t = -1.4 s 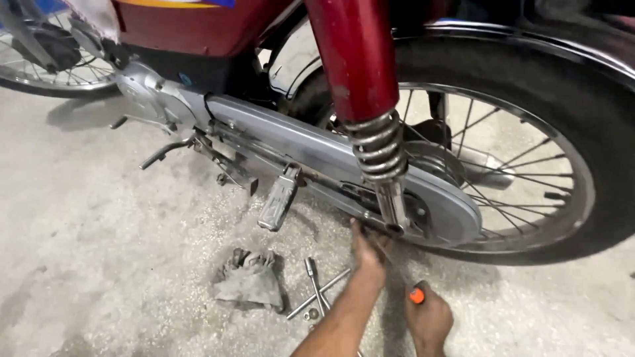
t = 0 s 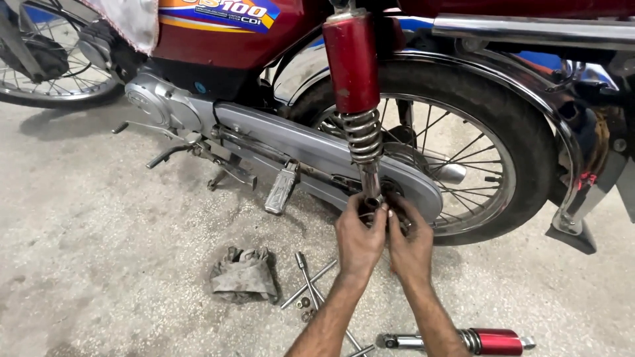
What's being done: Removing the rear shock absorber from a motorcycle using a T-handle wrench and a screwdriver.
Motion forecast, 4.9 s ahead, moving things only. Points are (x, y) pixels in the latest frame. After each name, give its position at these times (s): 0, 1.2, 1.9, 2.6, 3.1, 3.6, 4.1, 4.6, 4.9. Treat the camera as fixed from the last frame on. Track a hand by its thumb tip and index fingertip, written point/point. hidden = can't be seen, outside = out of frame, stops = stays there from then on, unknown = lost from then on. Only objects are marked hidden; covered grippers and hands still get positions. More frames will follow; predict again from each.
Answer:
red shock absorber with chrome spring: (358, 107) (357, 106) (369, 111) (365, 104) (363, 90) (359, 91) stops
left hand: (385, 207)/(373, 199) (333, 182)/(341, 181) (335, 185)/(341, 180) (321, 159)/(316, 149) (359, 26)/outside outside outside outside outside
right hand: (388, 213)/(389, 194) (334, 200)/(342, 190) (330, 196)/(344, 185) (329, 158)/(352, 138) (317, 108)/(344, 81) (303, 117)/(329, 95) (304, 111)/(331, 91) (294, 111)/(328, 89) (301, 105)/(329, 83)

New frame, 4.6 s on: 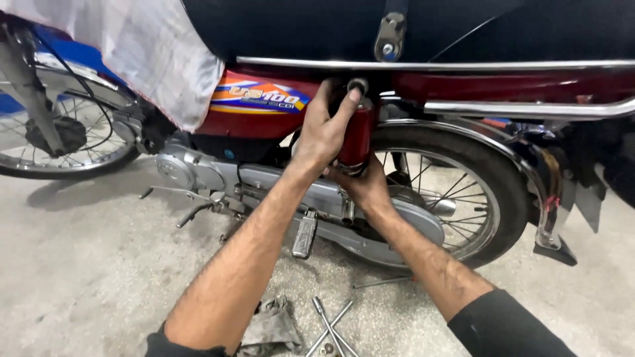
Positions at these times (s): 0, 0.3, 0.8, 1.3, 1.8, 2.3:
red shock absorber with chrome spring: (355, 149) (356, 150) (354, 156) (351, 170) (350, 197) (360, 207)
small metal bushing ring: hidden hidden hidden hidden (339, 141) (346, 92)
left hand: (358, 89)/(354, 77) (359, 89)/(354, 76) (358, 94)/(355, 78) (350, 112)/(354, 90) (342, 131)/(348, 139) (357, 102)/(348, 81)
right hand: (319, 172)/(342, 153) (323, 166)/(342, 147) (326, 176)/(344, 154) (329, 189)/(347, 164) (333, 223)/(346, 196) (341, 234)/(353, 207)

